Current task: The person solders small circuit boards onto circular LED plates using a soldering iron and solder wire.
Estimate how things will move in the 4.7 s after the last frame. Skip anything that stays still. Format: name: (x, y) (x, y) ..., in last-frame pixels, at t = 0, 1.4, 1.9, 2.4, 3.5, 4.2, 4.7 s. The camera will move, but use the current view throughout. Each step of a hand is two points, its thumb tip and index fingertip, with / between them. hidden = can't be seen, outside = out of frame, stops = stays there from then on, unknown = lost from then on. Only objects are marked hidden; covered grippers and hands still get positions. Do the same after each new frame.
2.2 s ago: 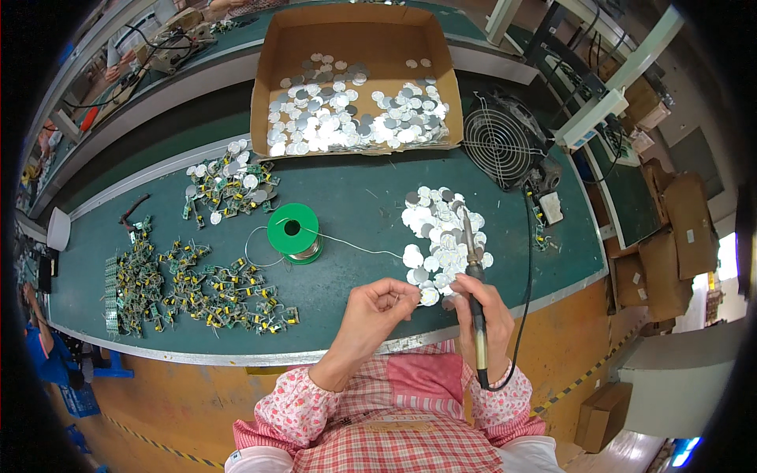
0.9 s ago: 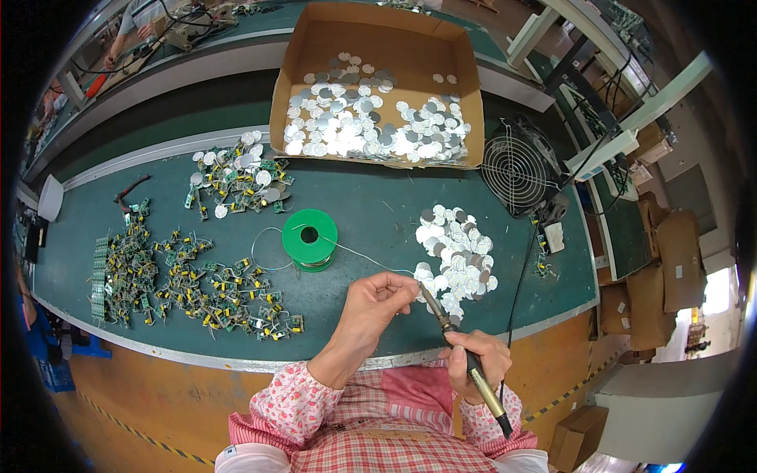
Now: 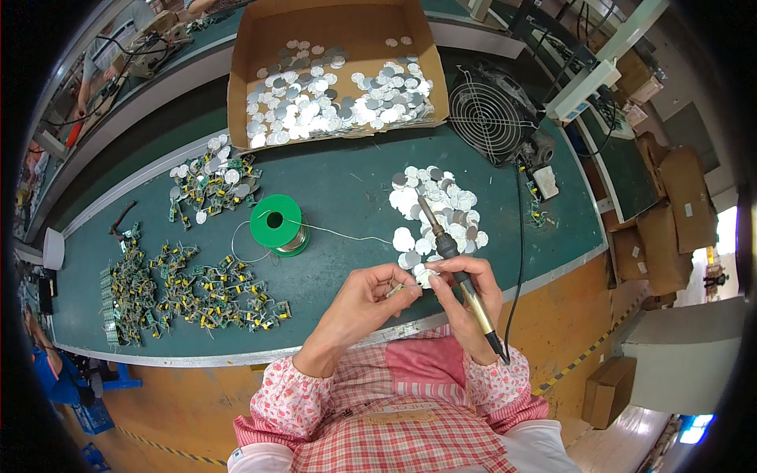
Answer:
soldering iron: (461, 279) (464, 269) (470, 309) (461, 314) (464, 312) (445, 293) (448, 304)
small green circuit board: (394, 289) (387, 282) (369, 259) (369, 261) hidden hidden hidden
round white LED plate: (427, 279) (418, 269) (396, 239) (398, 240) hidden hidden hidden
left hand: (416, 292)/(413, 290) (407, 283)/(407, 279) (393, 252)/(393, 250) (394, 254)/(393, 251) (281, 326)/(283, 305) (392, 284)/(396, 288) (398, 287)/(407, 298)
right hand: (434, 277)/(444, 261) (438, 275)/(447, 260) (466, 306)/(467, 294) (452, 307)/(457, 298) (447, 294)/(446, 276) (404, 303)/(424, 281) (412, 311)/(429, 295)

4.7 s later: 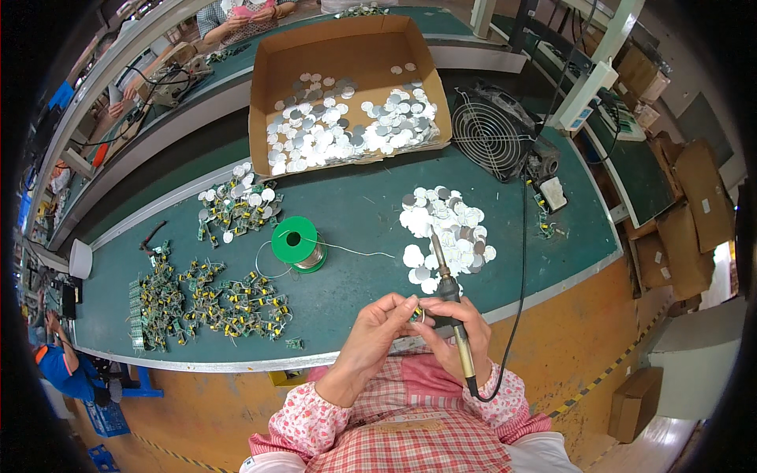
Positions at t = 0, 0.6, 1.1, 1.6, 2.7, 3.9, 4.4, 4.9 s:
soldering iron: (454, 313) (468, 320) (455, 271) (459, 270) (475, 301) (477, 296) (479, 315) (469, 317)
small green circuit board: (419, 313) (429, 327) (395, 319) (387, 309) (413, 322) (412, 307) (394, 286) (391, 276)
round white LED plate: hidden hidden hidden hidden (435, 304) (439, 297) (418, 274) (416, 262)
left hand: (408, 298)/(417, 309) (425, 318)/(426, 324) (404, 317)/(404, 313) (397, 302)/(396, 301) (417, 309)/(417, 308) (427, 299)/(430, 293) (404, 276)/(409, 273) (401, 265)/(407, 263)
right hand: (420, 321)/(435, 304) (440, 321)/(453, 311) (442, 268)/(444, 259) (436, 273)/(441, 265) (442, 306)/(458, 289) (445, 298)/(458, 282) (469, 310)/(475, 298) (463, 312)/(470, 302)

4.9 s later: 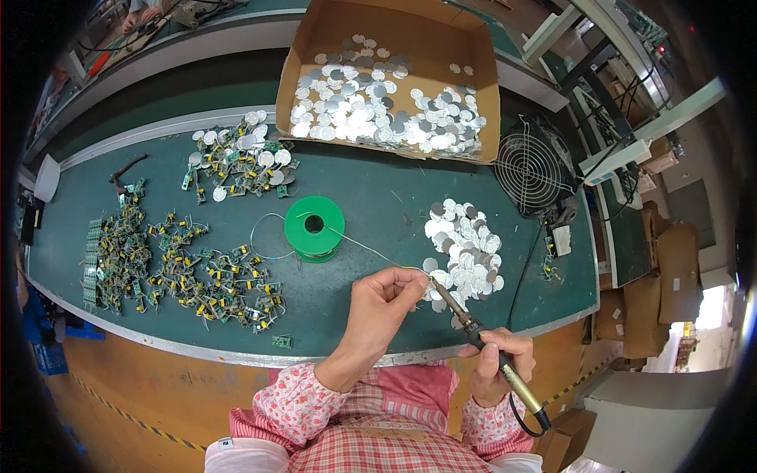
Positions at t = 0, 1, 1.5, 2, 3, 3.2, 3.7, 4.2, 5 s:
soldering iron: (487, 349) (476, 309) (483, 316) (486, 317) (498, 348) (489, 351) (479, 351) (505, 344) (482, 331)
small green circuit board: (407, 287) (419, 309) (423, 322) (424, 322) (404, 284) (406, 283) (407, 284) (403, 323) hidden
round white LED plate: (438, 279) (444, 300) (453, 311) (456, 314) (431, 267) (432, 264) (434, 267) (438, 307) hidden
left hand: (423, 279)/(427, 277) (432, 300)/(434, 297) (437, 321)/(436, 321) (439, 323)/(438, 320) (422, 279)/(423, 276) (422, 275)/(423, 272) (424, 278)/(425, 275) (417, 309)/(418, 303) (294, 344)/(297, 331)
right hand: (484, 343)/(489, 333) (449, 305)/(470, 291) (458, 316)/(476, 300) (462, 317)/(479, 301) (498, 339)/(502, 325) (490, 342)/(489, 327) (475, 339)/(476, 327) (506, 336)/(504, 322) (476, 317)/(469, 300)

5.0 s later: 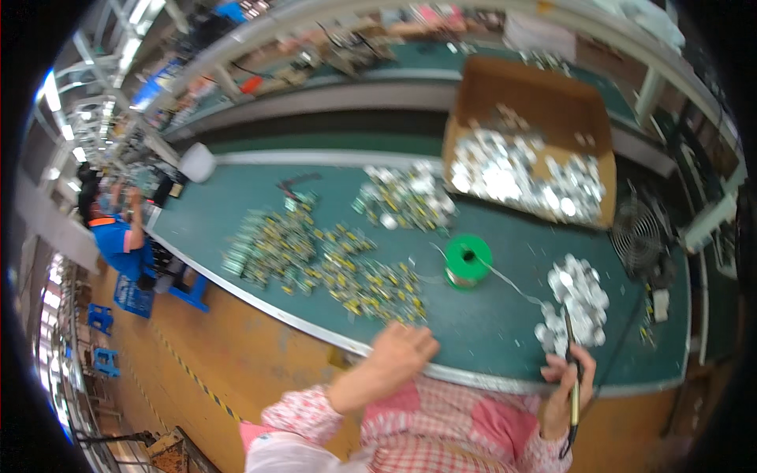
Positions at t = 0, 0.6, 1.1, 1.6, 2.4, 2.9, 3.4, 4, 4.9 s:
soldering iron: (574, 376) (538, 357) (554, 379) (574, 382) (574, 354) (569, 350) (573, 370) (576, 368) (582, 380)
small green circuit board: hidden hidden (529, 371) (540, 369) (517, 362) (510, 354) (522, 361) (520, 359) (518, 333)
round white LED plate: hidden hidden hidden hidden hidden (547, 340) (546, 365) (548, 365) (543, 334)
left hand: (418, 356)/(425, 346) (511, 369)/(517, 357) (522, 368)/(530, 356) (534, 369)/(537, 359) (524, 362)/(526, 353) (523, 352)/(523, 350) (538, 360)/(535, 358) (538, 362)/(538, 358) (535, 331)/(536, 329)
right hand: (572, 361)/(570, 348) (521, 369)/(524, 358) (538, 367)/(547, 358) (552, 369)/(570, 362) (556, 347)/(569, 341) (548, 344)/(560, 336) (549, 365)/(568, 351) (554, 362)/(571, 351) (568, 371)/(582, 355)

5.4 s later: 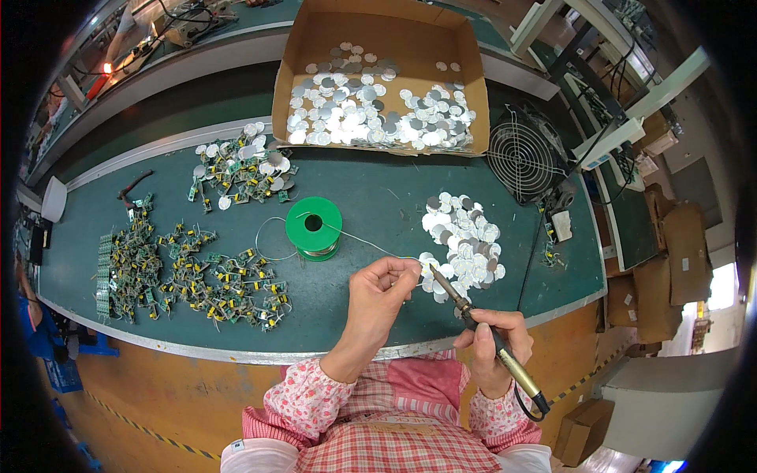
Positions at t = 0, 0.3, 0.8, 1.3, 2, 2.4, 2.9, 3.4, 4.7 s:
soldering iron: (487, 335) (481, 331) (497, 308) (481, 299) (482, 304) (501, 314) (486, 332) (477, 330) (494, 323)
small green circuit board: (397, 279) (400, 279) (400, 285) (415, 305) (416, 304) (404, 288) (394, 271) hidden hidden
round white LED plate: (428, 267) (430, 267) (429, 275) (451, 296) (450, 299) (437, 279) (425, 254) hidden hidden
left hand: (418, 269)/(419, 267) (418, 270)/(420, 267) (417, 277)/(420, 275) (435, 309)/(436, 307) (430, 308)/(429, 302) (427, 289)/(427, 287) (415, 266)/(416, 264) unknown
right hand: (479, 325)/(478, 313) (471, 318)/(473, 308) (475, 302)/(485, 287) (458, 297)/(469, 282) (457, 301)/(466, 286) (477, 306)/(492, 293) (482, 326)/(488, 318) (469, 322)/(478, 316) (490, 309)/(490, 304)

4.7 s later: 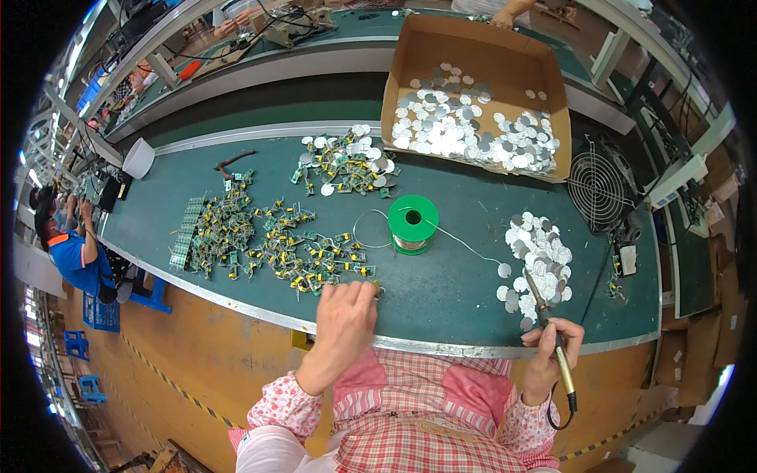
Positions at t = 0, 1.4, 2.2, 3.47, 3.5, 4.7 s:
soldering iron: (554, 341) (509, 354) (513, 281) (545, 326) (545, 324) (549, 348)
small green circuit board: (374, 287) (476, 335) (466, 325) (483, 322) (483, 321) (479, 281)
round white LED plate: hidden hidden hidden (512, 325) (512, 324) (505, 279)
left hand: (372, 303)/(375, 290) (471, 335)/(476, 323) (477, 325)/(479, 319) (501, 321)/(499, 315) (501, 321)/(500, 315) (494, 279)/(494, 276)
right hand: (553, 325)/(553, 322) (491, 332)/(500, 318) (505, 278)/(510, 265) (518, 320)/(533, 310) (519, 320)/(533, 309) (539, 335)/(545, 325)

